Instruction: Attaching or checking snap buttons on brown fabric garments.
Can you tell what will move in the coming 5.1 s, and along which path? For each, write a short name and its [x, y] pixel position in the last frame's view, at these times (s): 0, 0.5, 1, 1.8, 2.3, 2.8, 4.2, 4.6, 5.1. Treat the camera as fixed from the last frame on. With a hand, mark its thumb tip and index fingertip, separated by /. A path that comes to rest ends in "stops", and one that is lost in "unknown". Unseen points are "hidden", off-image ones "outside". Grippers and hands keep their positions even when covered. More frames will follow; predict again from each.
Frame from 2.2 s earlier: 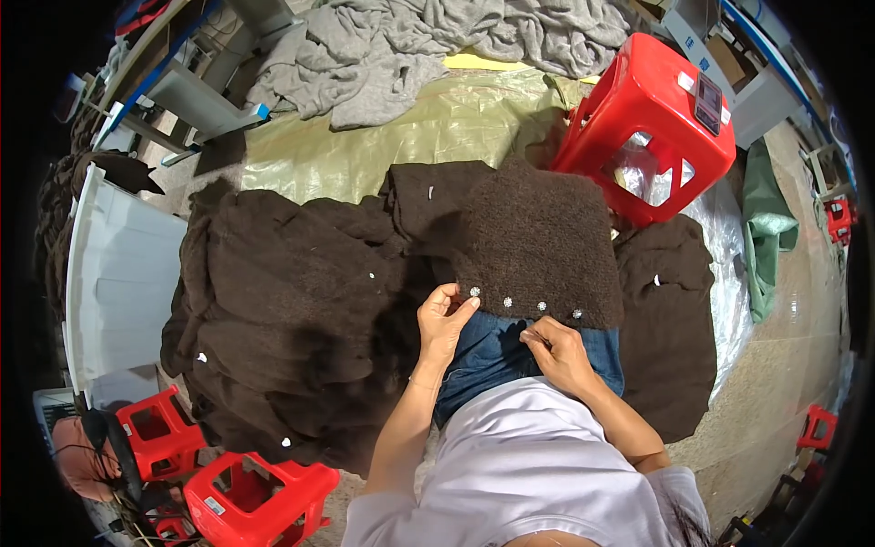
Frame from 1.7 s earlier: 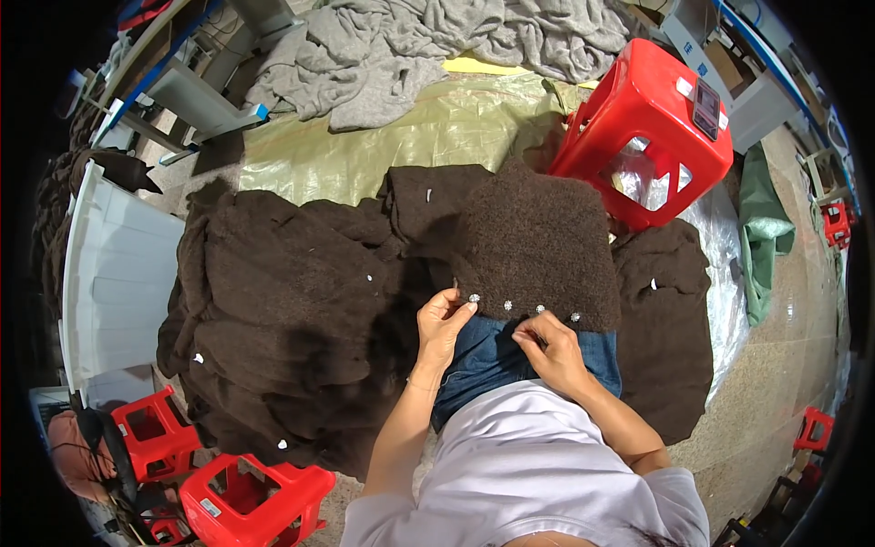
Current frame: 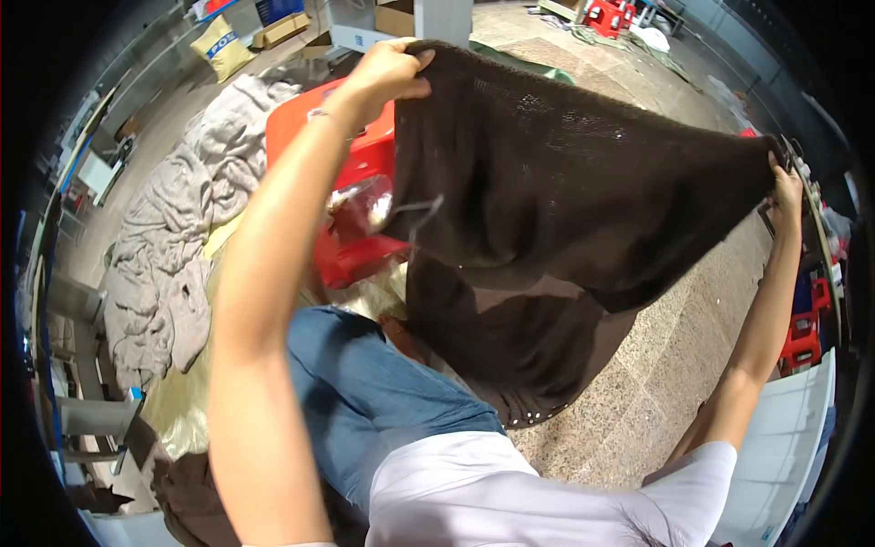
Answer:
brown knit cardigan with buttons: [561, 185] [565, 214] [522, 295] [395, 300] stops
brown knit cardigan with buttons: hidden hidden hidden hidden [221, 545] [238, 546] [281, 522] [297, 503] [223, 480]
left hand: [430, 54]/[439, 51] [424, 186]/[443, 178] [399, 325]/[405, 314] [265, 489]/[254, 487] [212, 544]/outside [222, 541]/[218, 545] outside outside [205, 527]/[199, 525]
right hand: [769, 151]/[769, 152] [715, 349]/[720, 339] [551, 428]/[552, 417] [343, 337]/[336, 335] [332, 384]/[330, 385] [325, 393]/[327, 386] [273, 382]/[267, 376] [259, 317]/[250, 307] [128, 269]/[123, 258]

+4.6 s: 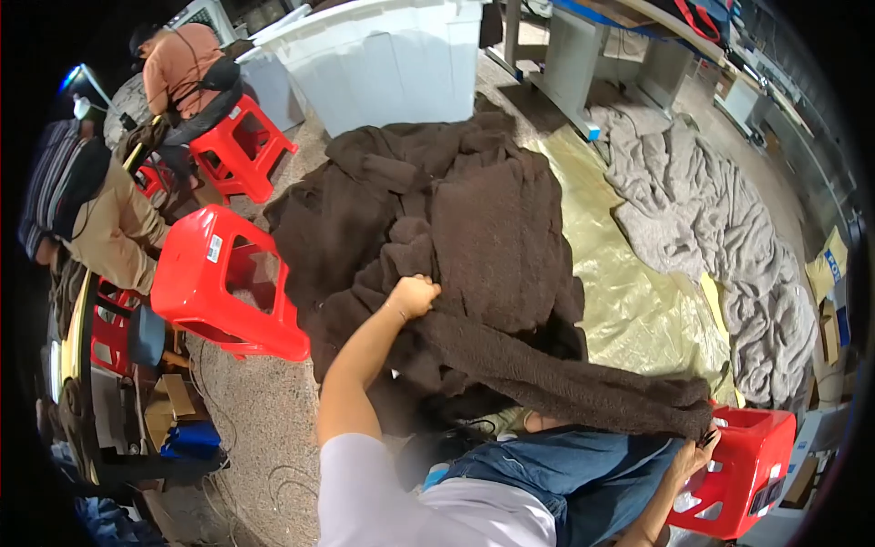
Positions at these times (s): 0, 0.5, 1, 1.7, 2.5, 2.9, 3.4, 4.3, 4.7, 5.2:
brown knit cardigan with buttons: [513, 362] [590, 315] [622, 371] [758, 326] [676, 453] [637, 448] [636, 421] [610, 417] [611, 414] [620, 412]
left hand: [427, 305]/[431, 294] [560, 266]/[559, 253] [788, 253]/[804, 239] [836, 239]/[846, 225] [633, 401]/[641, 393] [583, 415]/[587, 412] [570, 450]/[571, 427] [573, 460]/[568, 417] [575, 459]/[573, 414] [573, 434]/[575, 432]
right hand: [697, 428]/[706, 420] [784, 301]/[789, 290] [675, 310]/[708, 305] [754, 316]/[772, 323] outside [610, 540]/[615, 536] [680, 448]/[680, 436] [667, 423]/[659, 411] [673, 430]/[666, 416] [667, 443]/[665, 432]

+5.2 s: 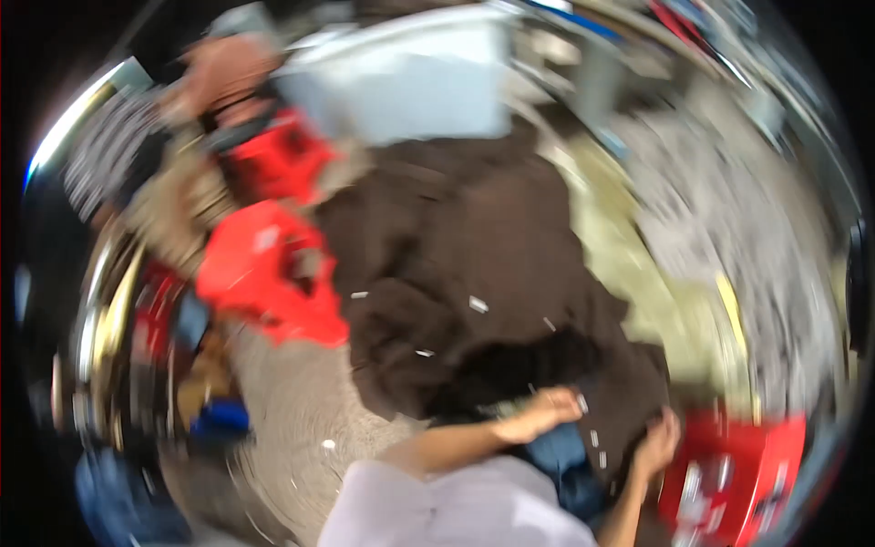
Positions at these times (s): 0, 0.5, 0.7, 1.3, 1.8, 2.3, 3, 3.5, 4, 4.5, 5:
brown knit cardigan with buttons: [622, 390] [640, 425] [639, 426] [644, 429] [642, 436] stops
small thread snips: hidden hidden hidden [611, 500] [603, 486] [600, 481] [593, 445] [591, 445] [589, 443] [599, 488] [604, 502]
left hand: [578, 409]/[580, 407] [581, 415]/[587, 407] [579, 415]/[585, 406] [585, 402]/[591, 396] [598, 433]/[612, 416] [601, 422]/[607, 423] [591, 434]/[593, 434] [591, 434]/[592, 433] [590, 433]/[591, 433] [570, 375]/[568, 378] [599, 457]/[605, 452]
right hand: [668, 422]/[666, 412] [641, 480]/[634, 473] [638, 480]/[630, 472] [624, 504]/[616, 482] [609, 489]/[597, 476] [606, 484]/[594, 472] [599, 447]/[575, 453] [595, 447]/[570, 454] [592, 445]/[567, 452] [613, 485]/[589, 480] [618, 506]/[601, 494]

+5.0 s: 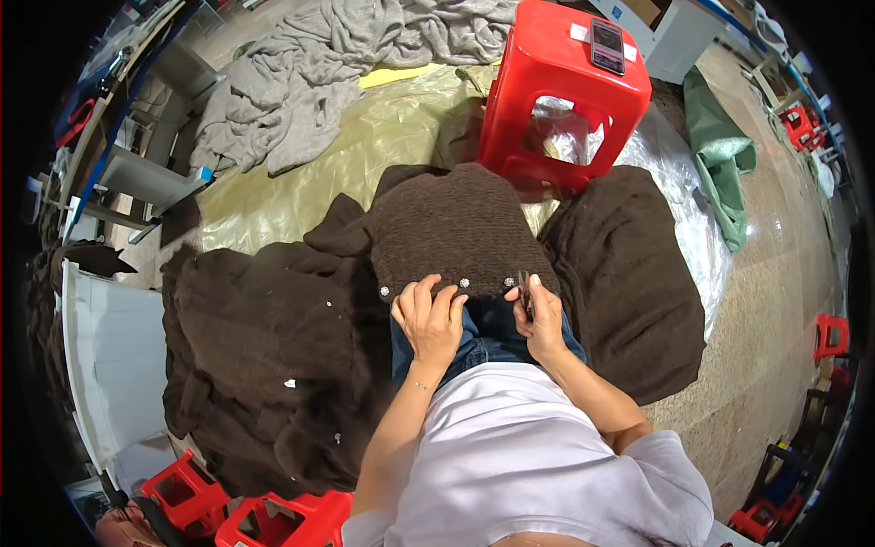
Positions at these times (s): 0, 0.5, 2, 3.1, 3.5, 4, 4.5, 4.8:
small thread snips: [525, 294] [528, 294] [539, 288] [561, 284] [558, 285] [514, 301] [505, 299] [539, 302]
left hand: [459, 298]/[453, 292] [446, 295]/[447, 285] [437, 310]/[438, 306] [498, 277]/[506, 267] [498, 280]/[501, 277] [490, 299]/[491, 297] [494, 303]/[494, 303] [468, 307]/[476, 321]
right hand: [537, 275]/[513, 298] [543, 273]/[515, 295] [522, 286]/[521, 294] [550, 279]/[541, 286] [548, 280]/[536, 287] [522, 291]/[512, 320] [509, 297]/[508, 324] [546, 287]/[527, 315]

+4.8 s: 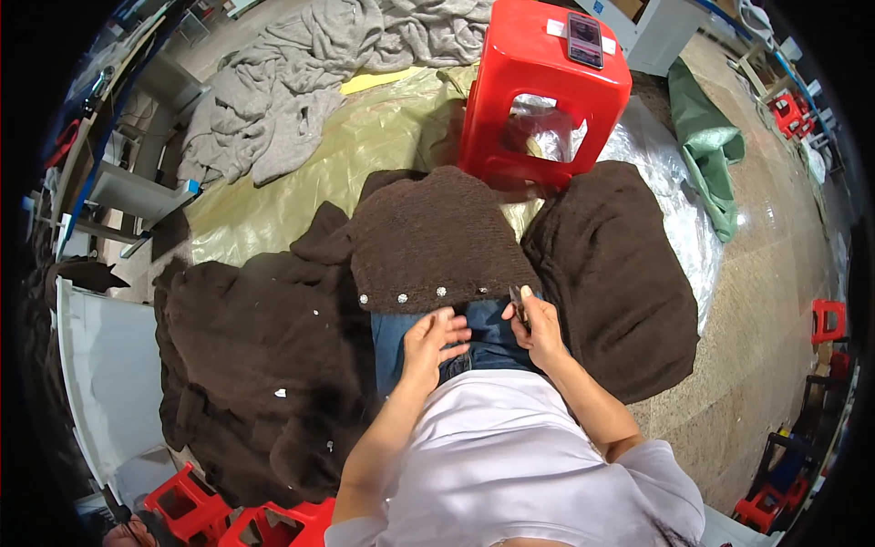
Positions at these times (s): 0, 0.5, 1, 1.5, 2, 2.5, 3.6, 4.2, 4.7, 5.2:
brown knit cardigan with buttons: [435, 239] [429, 240] [426, 241] [419, 245] [412, 248] [411, 233] [563, 197] [694, 194] [746, 263] [634, 300]
small thread snips: [518, 305] [512, 307] [510, 307] [464, 299] [418, 291] [373, 284] [784, 212] hidden [765, 451] hidden
left hand: [447, 314]/[457, 327] [419, 303]/[431, 309] [419, 304]/[435, 307] [423, 303]/[436, 312] [444, 306]/[452, 318] [390, 319]/[382, 312] [340, 208]/[344, 192] [668, 47]/[662, 43] [714, 101]/[728, 106] [526, 249]/[531, 245]
right hand: [525, 289]/[507, 319] [520, 288]/[502, 319] [518, 288]/[502, 318] [501, 304]/[493, 320] [483, 302]/[480, 310] [388, 285]/[385, 276] [768, 177]/[768, 169] unknown

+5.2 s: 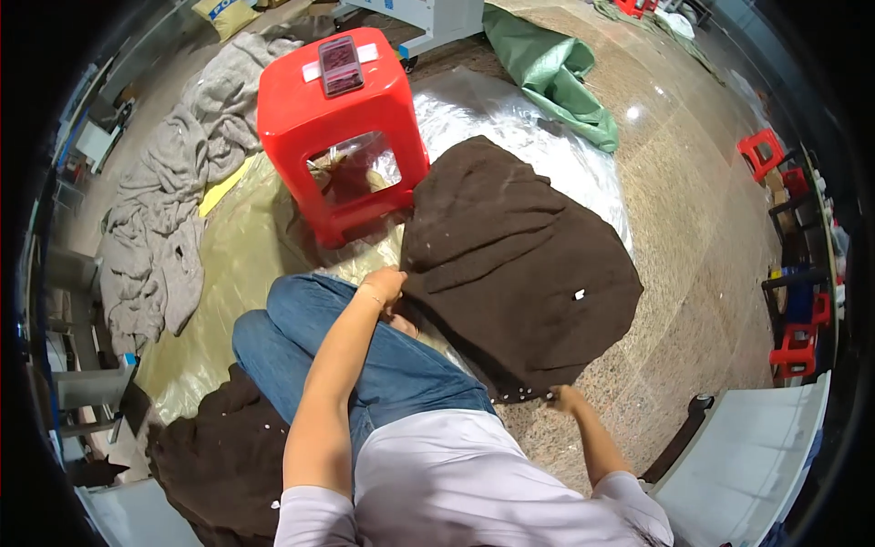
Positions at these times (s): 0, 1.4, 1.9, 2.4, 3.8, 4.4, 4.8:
brown knit cardigan with buttons: [520, 273] [418, 277] stops
brown knit cardigan with buttons: hidden [254, 491] [258, 486] [256, 490] [150, 443] [308, 378] [291, 399]
left hand: [390, 287]/[395, 279] [312, 482]/[313, 486] [321, 477]/[310, 480] [309, 496]/[296, 491] unknown
right hand: [544, 404]/[547, 393] [338, 338]/[338, 342] [334, 343]/[339, 342] [331, 345]/[336, 344] [145, 311]/[141, 289] [398, 256]/[396, 251] [272, 344]/[273, 298]

